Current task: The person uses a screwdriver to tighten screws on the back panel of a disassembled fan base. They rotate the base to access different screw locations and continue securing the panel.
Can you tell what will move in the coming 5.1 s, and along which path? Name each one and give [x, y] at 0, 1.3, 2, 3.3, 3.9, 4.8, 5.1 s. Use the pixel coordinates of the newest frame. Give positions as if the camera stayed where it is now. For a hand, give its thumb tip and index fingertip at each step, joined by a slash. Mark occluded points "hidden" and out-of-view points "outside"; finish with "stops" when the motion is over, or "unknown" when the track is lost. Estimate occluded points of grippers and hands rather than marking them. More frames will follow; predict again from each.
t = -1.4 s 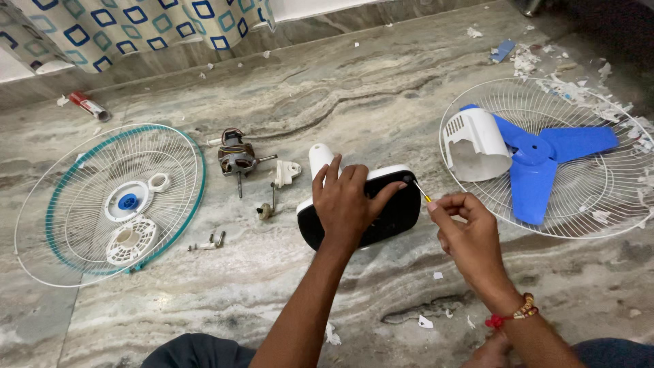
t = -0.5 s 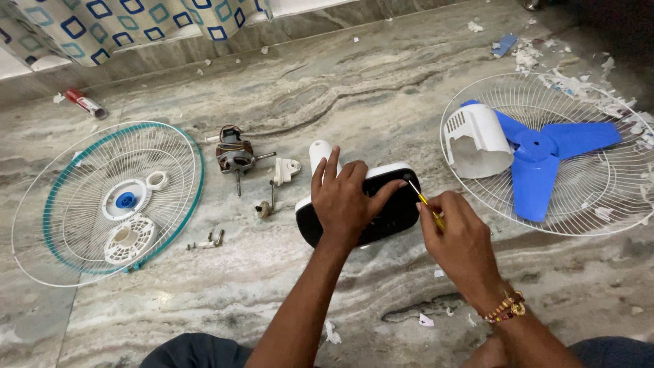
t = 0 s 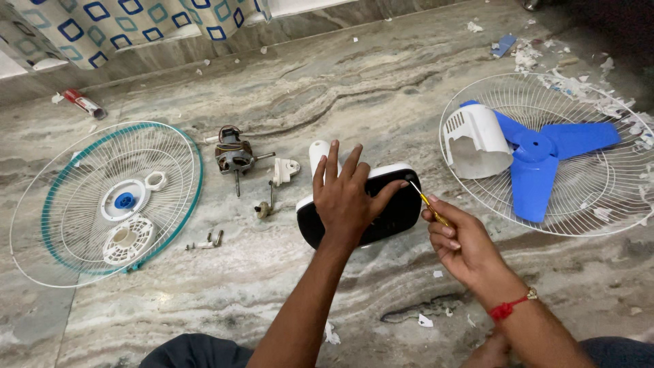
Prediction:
right hand: [437, 199]/[431, 206] [425, 209]/[435, 204] [417, 212]/[428, 210] [430, 208]/[438, 204] [428, 213]/[431, 206] [431, 207]/[434, 205] [435, 210]/[438, 207]

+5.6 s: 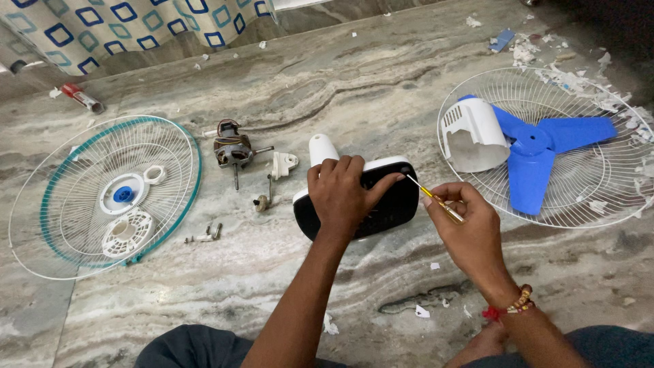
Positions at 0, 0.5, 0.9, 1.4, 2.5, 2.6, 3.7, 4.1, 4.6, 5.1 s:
right hand: [428, 201]/[434, 192] [427, 204]/[431, 191] [428, 201]/[433, 192] [424, 204]/[431, 197] [432, 200]/[437, 192] [429, 204]/[435, 194] [422, 201]/[427, 193] [432, 198]/[424, 199] [442, 202]/[439, 199] [432, 205]/[432, 192]

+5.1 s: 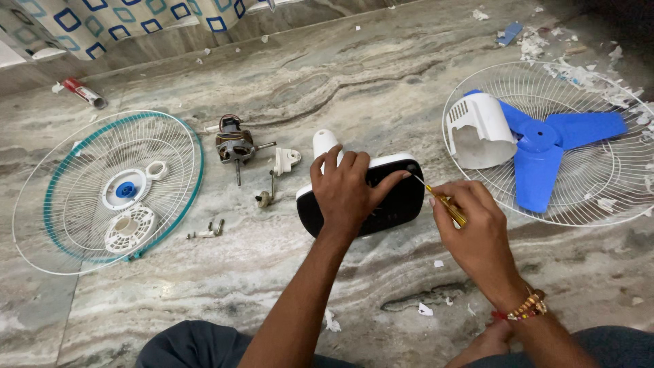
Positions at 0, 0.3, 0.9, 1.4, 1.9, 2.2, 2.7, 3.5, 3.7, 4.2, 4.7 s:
yellow screwdriver: [442, 201] [443, 201] [426, 189] [435, 200] [437, 199] [437, 195] [437, 200] [440, 199] [441, 200] [434, 200] [426, 188]
right hand: [436, 203]/[437, 189] [438, 202]/[438, 189] [427, 205]/[428, 195] [427, 198]/[432, 193] [429, 195]/[432, 190] [432, 193]/[433, 189] [440, 190]/[436, 194] [434, 202]/[438, 189] [434, 203]/[438, 191] [427, 200]/[431, 190] [433, 190]/[429, 191]

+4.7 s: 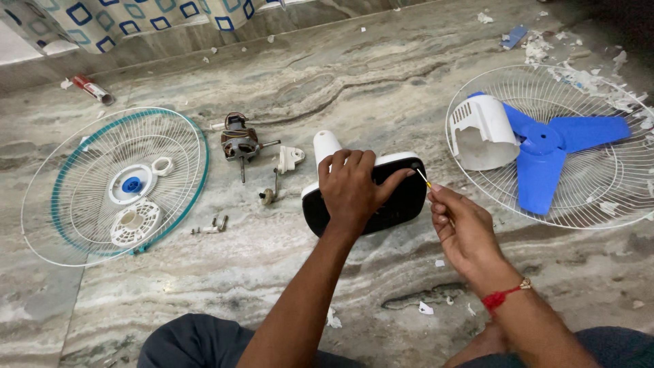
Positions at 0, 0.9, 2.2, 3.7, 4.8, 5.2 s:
yellow screwdriver: [431, 187] [438, 190] [425, 189] [433, 192] [443, 204] [438, 190]
right hand: [438, 189]/[433, 190] [437, 196]/[438, 188] [424, 199]/[428, 193] [431, 201]/[433, 188] [444, 193]/[437, 194] [443, 198]/[442, 190]

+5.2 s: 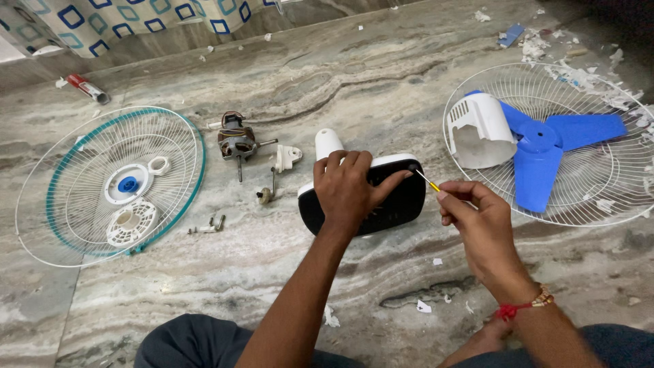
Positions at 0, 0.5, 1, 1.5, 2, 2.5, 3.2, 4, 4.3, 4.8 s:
yellow screwdriver: [436, 188] [440, 200] [426, 184] [430, 187] [430, 188] [435, 199] [429, 189] [437, 200] [427, 186] [481, 197]
right hand: [442, 197]/[440, 188] [435, 202]/[437, 189] [427, 202]/[430, 188] [441, 191]/[436, 192] [440, 194]/[436, 189] [428, 199]/[431, 190] [427, 201]/[429, 192] [428, 194]/[431, 190] [433, 192]/[434, 188] [479, 178]/[468, 180]

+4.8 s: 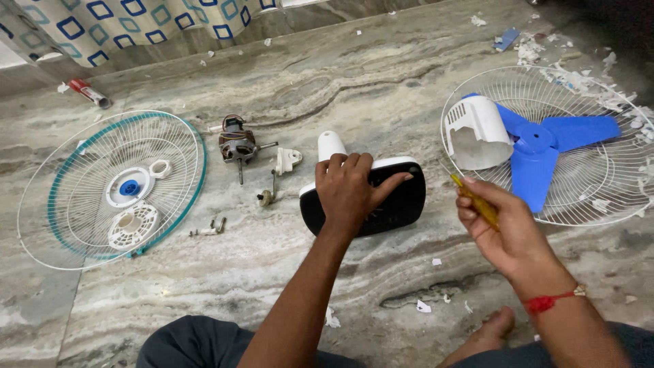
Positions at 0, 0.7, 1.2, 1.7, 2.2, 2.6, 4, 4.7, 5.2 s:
white fan base with black bottom panel: [375, 199] [373, 199] [354, 201] [354, 196] [355, 197] [359, 197] [353, 194] [362, 186] [364, 187]
yellow screwdriver: [474, 199] [444, 214] [434, 242] stops
left hand: [407, 176]/[367, 173] [411, 186]/[384, 132] [334, 234]/[298, 196] [317, 227]/[281, 200] [321, 225]/[305, 207] [328, 229]/[311, 209] [320, 218]/[308, 192] [325, 221]/[315, 191] [327, 222]/[318, 191]
right hand: [473, 181]/[462, 183] [446, 218]/[450, 208] [450, 222]/[451, 214] [485, 208]/[489, 203] [477, 235]/[480, 229] [475, 236]/[473, 230] [355, 196]/[363, 182] [367, 191]/[372, 183] [364, 195]/[366, 186]

